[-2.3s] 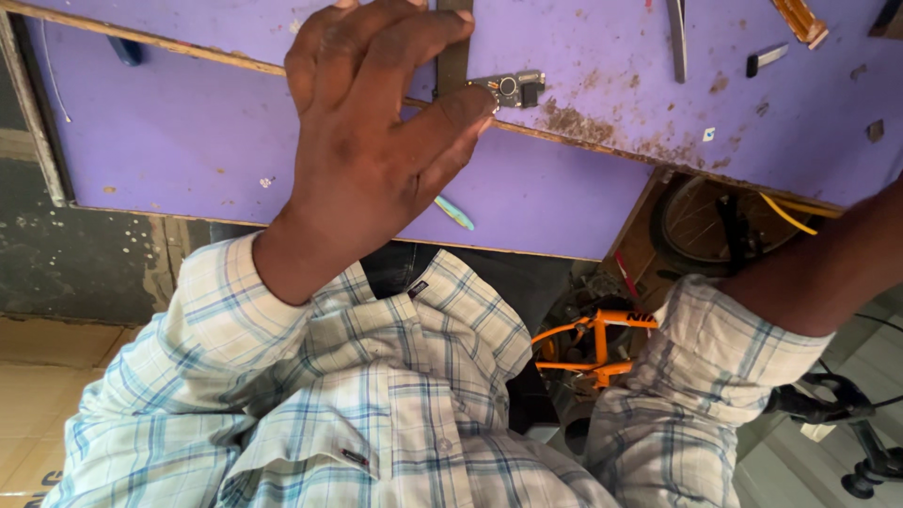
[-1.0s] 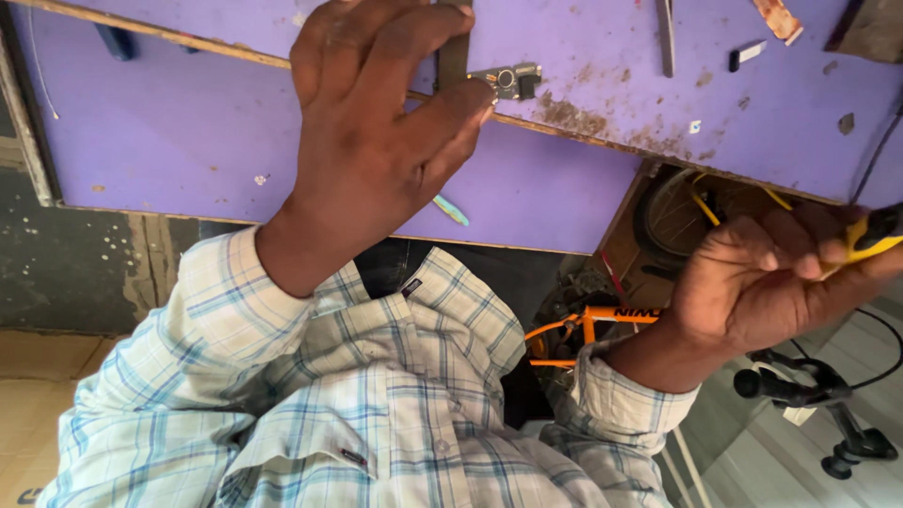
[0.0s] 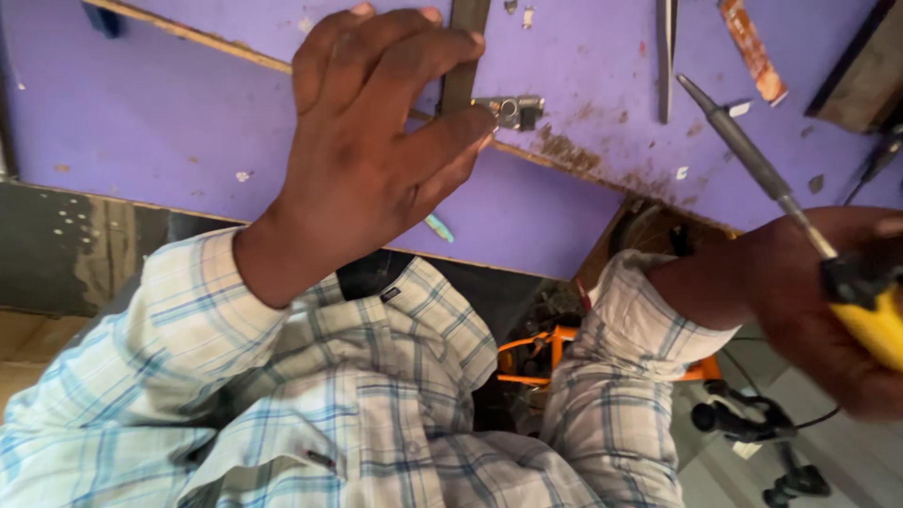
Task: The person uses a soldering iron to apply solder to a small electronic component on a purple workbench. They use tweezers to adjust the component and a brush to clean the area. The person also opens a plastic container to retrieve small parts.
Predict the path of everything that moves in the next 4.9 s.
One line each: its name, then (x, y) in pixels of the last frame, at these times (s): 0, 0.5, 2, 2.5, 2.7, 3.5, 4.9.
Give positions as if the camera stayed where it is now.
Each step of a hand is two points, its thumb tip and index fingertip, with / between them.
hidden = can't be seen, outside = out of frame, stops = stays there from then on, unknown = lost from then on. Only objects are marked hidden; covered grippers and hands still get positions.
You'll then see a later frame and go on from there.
yellow soldering iron: (854, 286) (718, 306) (716, 281) (693, 294) (663, 290) (637, 272) (608, 262)
small circuit board: (504, 113) (509, 97) (506, 98) (505, 101) (502, 100) (499, 101) (495, 95)
flat metal file: (467, 23) (471, 11) (461, 65) (462, 68) (462, 59) (465, 21) (462, 12)
left hand: (460, 149)/(474, 128) (457, 144)/(473, 116) (440, 150)/(469, 117) (446, 144)/(471, 114) (444, 146)/(470, 114) (452, 151)/(468, 118) (463, 141)/(474, 109)
right hand: (779, 343)/outside (697, 315)/(827, 333) (682, 258)/(766, 295) (686, 316)/(740, 307) (722, 373)/(708, 305) (729, 370)/(678, 282) (676, 362)/(647, 277)

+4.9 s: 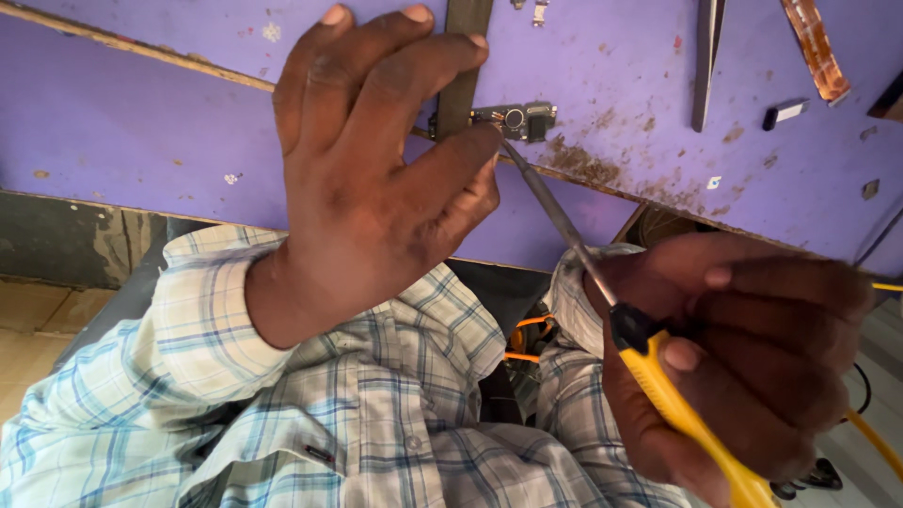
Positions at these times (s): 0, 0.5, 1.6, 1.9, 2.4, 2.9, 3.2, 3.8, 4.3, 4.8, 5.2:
yellow soldering iron: (638, 341) (626, 342) (619, 342) (613, 341) (612, 342) (607, 340) (612, 340) (616, 337) (623, 334) (638, 337) (634, 341)
flat metal file: (468, 20) (463, 18) (459, 9) (455, 5) (458, 5) (451, 2) (457, 6) (458, 7) (459, 6) (470, 1) (475, 1)
left hand: (468, 174)/(482, 142) (470, 173)/(479, 143) (478, 177)/(477, 141) (477, 176)/(476, 140) (452, 166)/(469, 138) (456, 170)/(471, 140) (456, 167)/(469, 139) (452, 168)/(468, 142) (449, 165)/(462, 136) (440, 171)/(457, 134) (437, 172)/(456, 138)
right hand: (715, 490)/(685, 367) (697, 499)/(666, 366) (683, 501)/(654, 363) (672, 498)/(646, 364) (661, 486)/(648, 362) (652, 491)/(636, 363) (665, 495)/(646, 363) (667, 483)/(647, 359) (676, 500)/(650, 358) (697, 506)/(667, 362) outside/(673, 366)

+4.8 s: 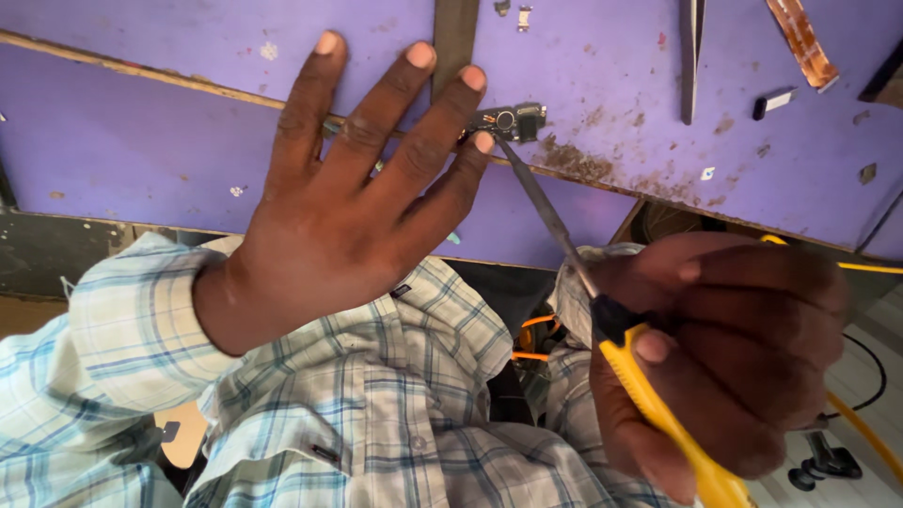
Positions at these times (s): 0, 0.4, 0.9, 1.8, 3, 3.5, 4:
yellow soldering iron: (621, 333) (619, 337) (631, 344) (699, 390) (684, 387) (751, 363) (754, 281)
small circuit board: (499, 124) (502, 125) (503, 122) (498, 127) (489, 135) (490, 140) (497, 145)
flat metal file: (456, 23) (453, 26) (437, 28) (387, 85) hidden hidden (384, 63)
left hand: (433, 181)/(447, 146) (430, 182)/(447, 150) (429, 183)/(457, 145) (419, 178)/(438, 154) (437, 178)/(441, 150) (437, 176)/(445, 145) (454, 185)/(435, 173)
right hand: (677, 492)/(649, 357) (682, 495)/(656, 361) (701, 505)/(679, 375) outside/(756, 407) (766, 496)/(730, 400) (747, 467)/(836, 407) (634, 321)/(717, 316)

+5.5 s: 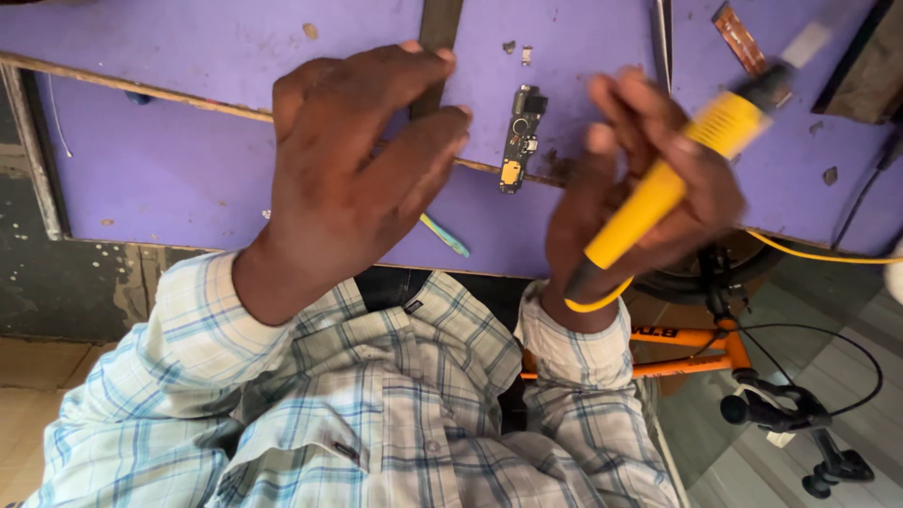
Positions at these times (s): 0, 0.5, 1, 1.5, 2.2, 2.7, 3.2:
yellow soldering iron: (734, 116) (763, 295) (673, 332) (682, 352) (636, 341) (659, 342) (664, 327)
metal tweezers: (663, 40) (663, 40) (562, 171) (619, 124) (430, 76) (434, 64) (461, 117)
flat metal file: (440, 23) (422, 22) outside stops
left hand: (439, 144)/(459, 120) (478, 172)/(526, 136) (528, 153)/(553, 128) (610, 208)/(624, 157) (462, 142)/(471, 96) (476, 105)/(506, 64) (519, 140)/(531, 99)
right hand: (603, 134)/(678, 138) (677, 386)/(759, 326) (618, 416)/(674, 363) (623, 433)/(677, 366) (616, 373)/(657, 331) (667, 393)/(688, 340) (679, 380)/(682, 325)

